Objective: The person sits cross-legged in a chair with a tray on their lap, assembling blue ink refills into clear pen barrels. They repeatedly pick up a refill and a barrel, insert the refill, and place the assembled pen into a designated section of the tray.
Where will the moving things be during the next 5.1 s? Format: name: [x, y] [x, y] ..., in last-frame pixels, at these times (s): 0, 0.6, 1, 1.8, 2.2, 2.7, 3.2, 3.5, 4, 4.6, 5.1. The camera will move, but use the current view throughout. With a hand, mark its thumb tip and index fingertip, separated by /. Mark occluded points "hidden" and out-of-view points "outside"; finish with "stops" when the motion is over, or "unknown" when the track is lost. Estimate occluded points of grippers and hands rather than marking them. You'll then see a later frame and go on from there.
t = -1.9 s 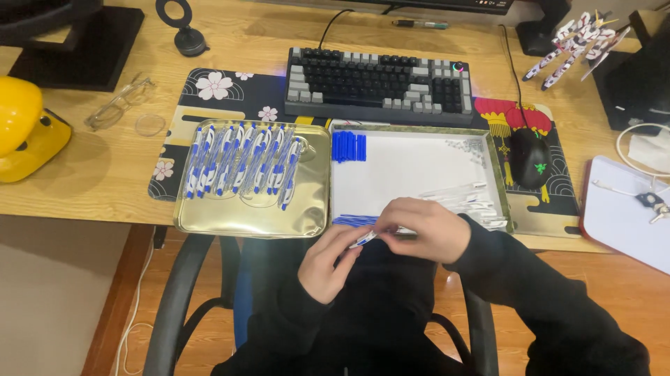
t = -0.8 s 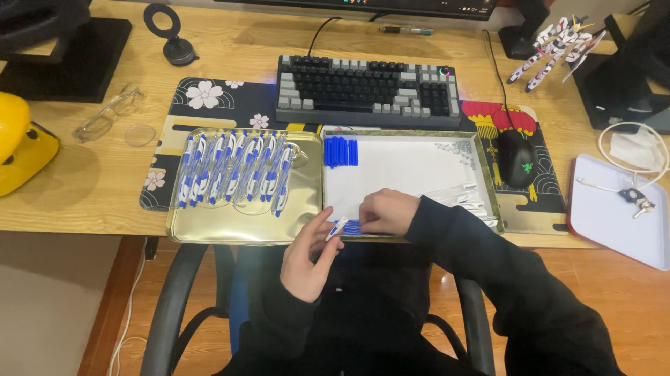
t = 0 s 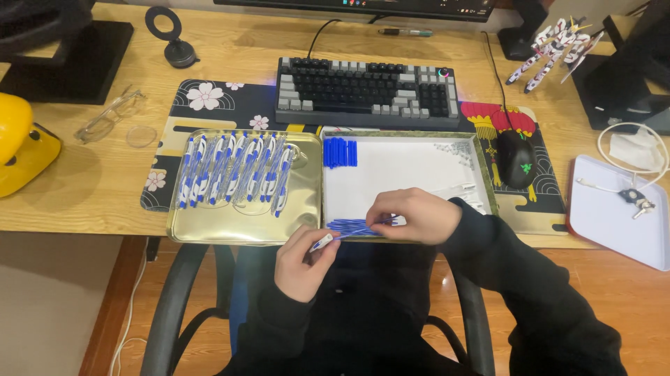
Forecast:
clear pen barrel with white clip: [318, 244] [317, 239] [315, 245] [307, 244] [322, 245] [317, 243] [317, 245] [326, 248] [322, 256] [299, 235] [291, 237]
thin blue ink refill: [358, 231] [381, 204] [385, 206] hidden hidden hidden hidden hidden hidden hidden hidden
blue pen cap: hidden hidden hidden hidden [355, 154] [366, 170] [342, 232] [343, 239] [347, 244] [288, 198] [262, 207]
left hand: [339, 243]/[339, 236] [325, 235]/[332, 220] [338, 239]/[337, 233] [329, 237]/[328, 227] [341, 242]/[340, 231] [334, 240]/[334, 227] [336, 241]/[336, 230] [343, 243]/[343, 233] [346, 249]/[346, 236] [261, 200]/[304, 210] [260, 191]/[269, 232]
right hand: [371, 227]/[371, 226] [377, 212]/[367, 209] [373, 217]/[361, 213] [371, 163]/[363, 154] [367, 163]/[365, 158] [371, 176]/[368, 167] [354, 231]/[348, 231] [353, 240]/[350, 238] [353, 246]/[344, 239] [469, 161]/[459, 164] [408, 212]/[397, 207]

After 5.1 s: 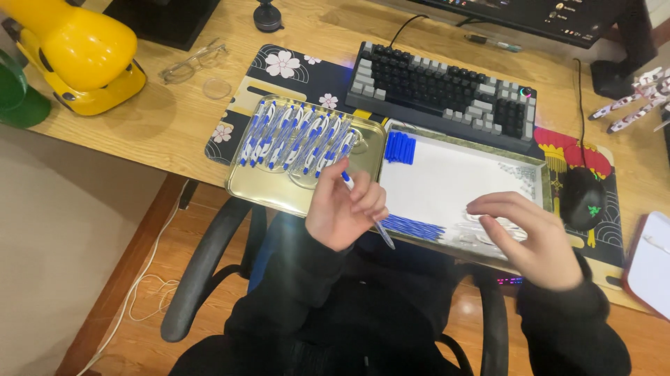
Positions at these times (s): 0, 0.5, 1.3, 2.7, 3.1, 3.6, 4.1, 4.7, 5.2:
clear pen barrel with white clip: [371, 213] [332, 176] [373, 159] [381, 156] [370, 177] [370, 177] [370, 177] [371, 170] [365, 138]
blue pen cap: [345, 178] [289, 151] hidden hidden hidden hidden hidden hidden hidden
black wired computer mouse: [582, 198] [580, 199] [582, 196] [582, 195] [583, 195] [583, 196] [583, 195] [582, 195] [575, 183]
left hand: [346, 161]/[347, 203] [290, 136]/[303, 160] [347, 173]/[351, 161] [356, 174]/[359, 159] [350, 168]/[349, 166] [348, 149]/[349, 148] [353, 155]/[355, 146] [368, 173]/[366, 169] [354, 152]/[352, 153]
right hand: [485, 219]/[472, 212] [592, 199]/[602, 188] [574, 204]/[603, 186] [573, 203]/[603, 186] [575, 204]/[604, 187] [573, 204]/[603, 187] [573, 203]/[603, 186] [573, 204]/[603, 187] [561, 192]/[587, 168]

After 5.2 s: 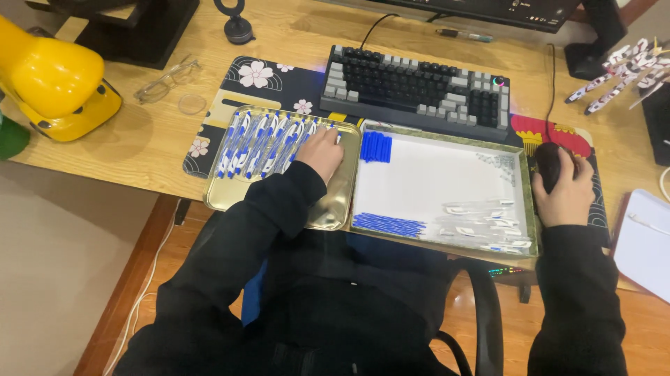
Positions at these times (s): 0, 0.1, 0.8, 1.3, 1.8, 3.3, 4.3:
clear pen barrel with white clip: [338, 141] [338, 141] [329, 161] stops
black wired computer mouse: [551, 167] [542, 165] [538, 166] [541, 163] [541, 162] [543, 155] [543, 155]
left hand: [332, 155]/[331, 156] [334, 154]/[333, 153] [327, 138]/[325, 125] [334, 133]/[331, 119] [332, 107]/[328, 89] [342, 93]/[335, 89] [378, 102]/[370, 73]
right hand: [539, 177]/[562, 151] [535, 177]/[552, 150] [532, 179]/[545, 152] [535, 173]/[554, 148] [534, 172]/[553, 146] [431, 92]/[440, 73] [398, 94]/[412, 73]

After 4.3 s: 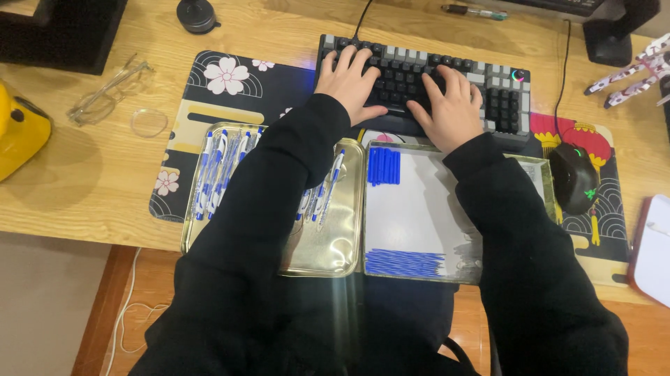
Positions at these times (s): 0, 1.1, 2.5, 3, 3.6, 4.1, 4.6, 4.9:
black wired computer mouse: [574, 178] [574, 178] [586, 177] [589, 187] [616, 210] stops
left hand: [385, 111]/[374, 74] [387, 129]/[396, 68] [331, 265]/[325, 259] [330, 264]/[325, 261] [350, 288]/[346, 277] [407, 349]/[414, 330] outside/[446, 368] [432, 371]/[448, 361]
right hand: [410, 104]/[427, 75] [483, 103]/[496, 95] [569, 165]/[587, 146] [571, 173]/[584, 155] [556, 193]/[556, 185] [515, 227]/[516, 226] [504, 232]/[504, 225] [510, 226]/[508, 222]

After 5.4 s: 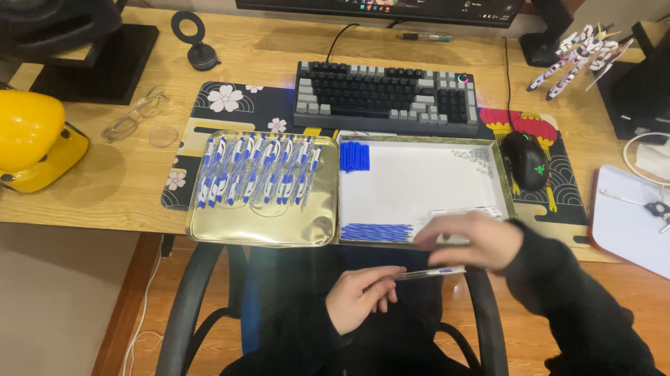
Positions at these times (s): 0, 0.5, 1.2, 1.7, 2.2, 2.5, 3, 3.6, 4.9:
black wired computer mouse: [526, 161] [516, 156] [538, 166] stops
clear pen barrel with white clip: [424, 274] [397, 269] [410, 292] [406, 298] [404, 304] [399, 298] [402, 297] [405, 294] [374, 272]
left hand: [390, 282]/[406, 270] [396, 298]/[401, 287] [405, 301]/[409, 314] [402, 301]/[417, 305] [404, 308]/[411, 305] [397, 300]/[404, 300] [404, 302]/[416, 294] [402, 298]/[418, 285] [390, 275]/[391, 267]
right hand: [434, 249]/[423, 235] [513, 163]/[531, 134] [484, 171]/[487, 168] [479, 175]/[486, 180] [475, 192]/[484, 195] [477, 191]/[480, 196] [494, 182]/[495, 185] [486, 187]/[499, 196] [398, 274]/[391, 268]

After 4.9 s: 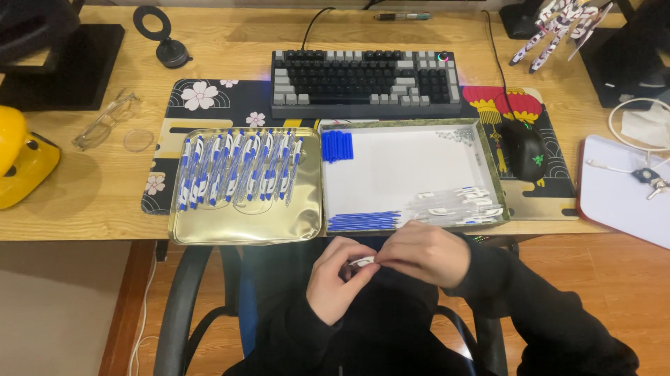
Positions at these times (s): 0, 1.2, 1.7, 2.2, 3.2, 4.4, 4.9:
black wired computer mouse: [523, 150] [523, 150] [523, 150] [523, 150] [523, 150] [524, 155] [501, 159]
clear pen barrel with white clip: [359, 263] [328, 246] [330, 251] [333, 250] [330, 250] [313, 248] [276, 263]
thin blue ink refill: hidden [372, 202] [372, 220] [369, 224] hidden hidden hidden
left hand: [375, 265]/[375, 257] [342, 243]/[345, 234] [346, 244]/[350, 241] [348, 245]/[350, 240] [347, 248]/[347, 241] [326, 243]/[333, 234] [303, 274]/[297, 252]
right hand: [382, 264]/[375, 258] [377, 216]/[367, 171] [395, 205]/[393, 195] [396, 210]/[396, 201] [430, 175]/[424, 153] [522, 148]/[544, 128] unknown

